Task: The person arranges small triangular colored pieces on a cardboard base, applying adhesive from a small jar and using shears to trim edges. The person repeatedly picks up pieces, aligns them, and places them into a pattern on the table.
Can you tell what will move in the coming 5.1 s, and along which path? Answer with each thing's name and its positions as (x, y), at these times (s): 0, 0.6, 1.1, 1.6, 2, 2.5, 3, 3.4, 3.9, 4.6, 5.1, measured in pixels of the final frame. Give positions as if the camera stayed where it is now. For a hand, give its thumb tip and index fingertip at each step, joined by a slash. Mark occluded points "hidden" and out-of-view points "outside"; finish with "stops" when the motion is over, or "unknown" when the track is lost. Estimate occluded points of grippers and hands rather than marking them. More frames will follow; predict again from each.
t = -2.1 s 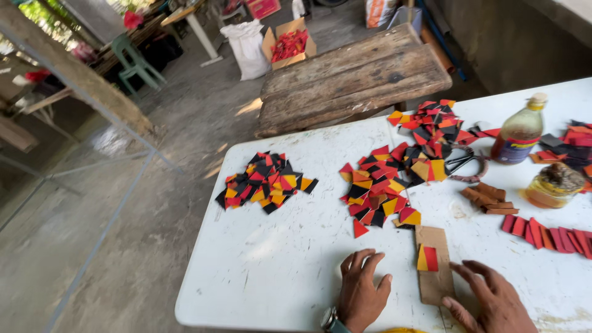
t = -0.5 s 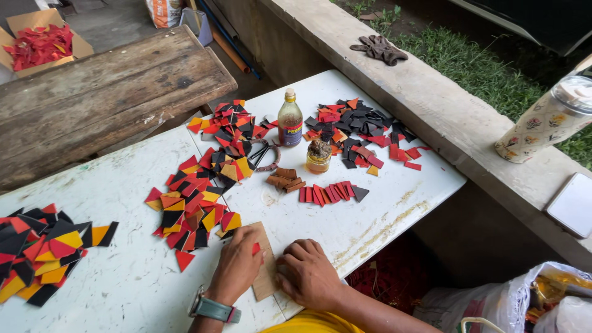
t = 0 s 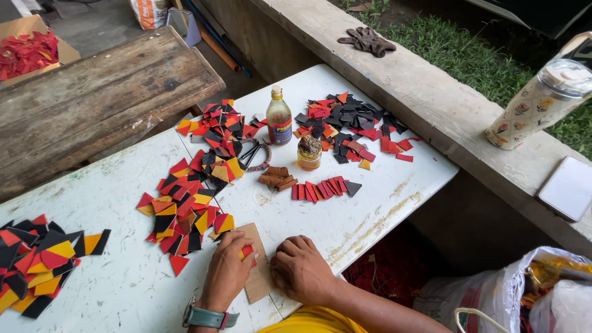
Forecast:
red and yellow piece: (247, 253) (218, 261) (200, 260) (197, 259) (194, 260) (216, 255) (215, 273) (201, 292) (200, 291) (191, 294) (210, 291)
yellow and red piece: hidden hidden (211, 223) (217, 230) (212, 238) (226, 228) (217, 274) (202, 299) (200, 296) (196, 291) hidden
left hand: (256, 254)/(249, 242) (207, 261)/(201, 251) (189, 267)/(188, 258) (186, 263)/(186, 255) (182, 268)/(180, 257) (201, 262)/(199, 253) (195, 275)/(203, 265) (196, 296)/(194, 284) (198, 302)/(182, 278) (182, 314)/(169, 295) (194, 308)/(192, 289)
right hand: (276, 278)/(275, 265) (277, 292)/(274, 281) (222, 231)/(216, 210) (223, 241)/(212, 221) (224, 239)/(215, 225) (228, 223)/(224, 217) (228, 268)/(216, 259) (281, 178)/(290, 155) (283, 219)/(282, 191) (201, 308)/(189, 277) (226, 305)/(207, 267)

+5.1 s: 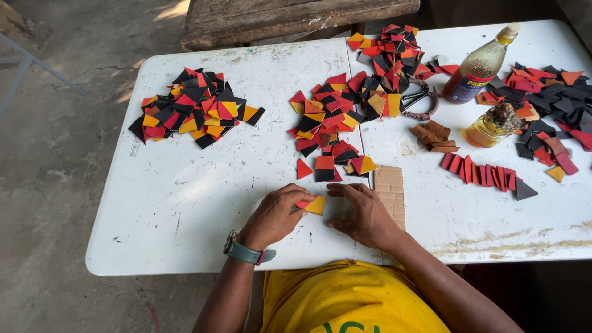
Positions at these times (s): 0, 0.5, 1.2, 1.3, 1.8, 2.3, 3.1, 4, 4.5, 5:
small glass jar of adhesive: (488, 129) (488, 129) (488, 129) (488, 129) (488, 129) (504, 131) (337, 190) (410, 208) stops
glue-crusted jar lid: (502, 117) (502, 117) (502, 117) (502, 117) (502, 117) (536, 120) (387, 224) (452, 208) stops
left hand: (305, 214)/(310, 198) (306, 218)/(308, 202) (308, 204)/(305, 190) (306, 196)/(304, 189) (306, 202)/(303, 190) (367, 199)/(353, 161) (357, 204)/(344, 173) (330, 190)/(323, 169) (313, 210)/(308, 194) (295, 206)/(293, 184)
right hand: (331, 227)/(329, 187) (325, 227)/(322, 185) (317, 223)/(320, 188) (316, 222)/(320, 188) (418, 164)/(448, 139) (498, 129)/(525, 102) (381, 242)/(373, 202) (454, 221)/(478, 187) (320, 215)/(321, 199) (319, 199)/(320, 193)

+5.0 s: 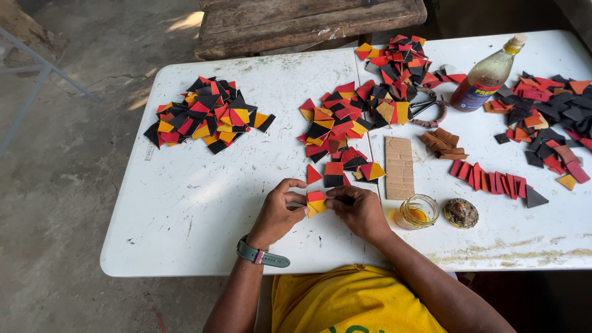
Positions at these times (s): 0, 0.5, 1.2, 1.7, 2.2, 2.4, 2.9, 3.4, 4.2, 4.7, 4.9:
red and yellow piece: (316, 200) (308, 205) (312, 213) (309, 213) (308, 213) (308, 214) (308, 213) (310, 214) stops
orange-red and black piece: (334, 174) (334, 174) (334, 174) (326, 185) (327, 187) (325, 187) (324, 177) (315, 182) (320, 184) (316, 200) (315, 203)
left hand: (307, 210)/(305, 188) (298, 214)/(300, 190) (312, 216)/(310, 207) (311, 217)/(306, 209) (310, 217)/(307, 209) (311, 217)/(306, 209) (310, 217)/(305, 209) (310, 218)/(305, 210) (311, 221)/(306, 214) stops
right hand: (329, 203)/(331, 198) (318, 213)/(318, 207) (337, 181)/(344, 154) (335, 185)/(337, 170) (328, 194)/(331, 175) (329, 187)/(330, 176) (328, 183)/(332, 168) (324, 190)/(324, 178) (324, 192)/(319, 172) (319, 206)/(310, 190) (319, 209)/(311, 191)

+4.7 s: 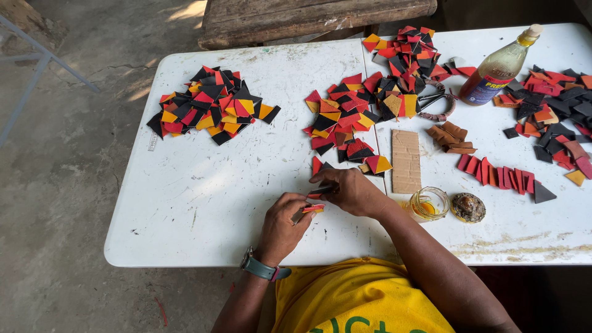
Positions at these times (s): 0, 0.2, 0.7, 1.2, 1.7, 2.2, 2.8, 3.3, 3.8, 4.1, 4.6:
crimson and black piece: (328, 169) (328, 169) (328, 169) (328, 169) (331, 175) (336, 187) (401, 148) (407, 143) (404, 122) (322, 177) (313, 201)
right hand: (323, 199)/(314, 182) (323, 201)/(315, 183) (319, 206)/(311, 182) (358, 169)/(348, 158) (335, 179)/(340, 170) (342, 186)/(338, 179) (405, 142)/(398, 127) (413, 140)/(401, 131) (415, 124)/(397, 106) (324, 178)/(319, 173) (322, 198)/(310, 182)

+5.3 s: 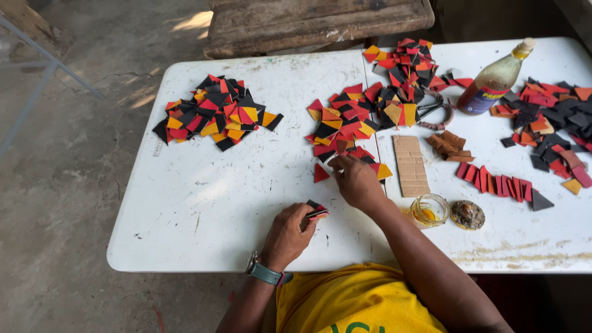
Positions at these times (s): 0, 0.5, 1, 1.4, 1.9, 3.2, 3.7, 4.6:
red triangular piece: (320, 174) (313, 175) (495, 127) (498, 131) (502, 135) stops
red and black rectangular piece: hidden hidden hidden hidden hidden (333, 181) (329, 180) (319, 202)
right hand: (335, 171)/(332, 166) (315, 183)/(317, 164) (499, 126)/(498, 121) (452, 118)/(451, 105) (343, 130)/(361, 111) (341, 185)/(340, 180) (334, 186)/(335, 183) (330, 174)/(324, 170)

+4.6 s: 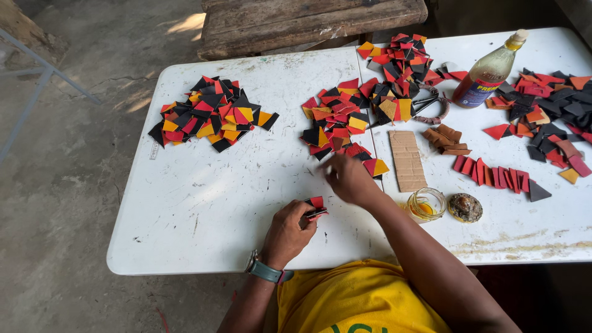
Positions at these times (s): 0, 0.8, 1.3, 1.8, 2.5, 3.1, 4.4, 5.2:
black and yellow piece: hidden (312, 157) (308, 164) (310, 162) (310, 164) (423, 139) (404, 146) (400, 157)
left hand: (314, 218)/(311, 209) (315, 217)/(312, 207) (315, 215)/(312, 206) (316, 217)/(312, 193) stops
right hand: (326, 174)/(320, 171) (318, 149)/(315, 146) (316, 175)/(313, 153) (319, 160)/(314, 150) (323, 170)/(317, 150) (437, 149)/(435, 126) (410, 140)/(399, 134) (404, 155)/(394, 135)

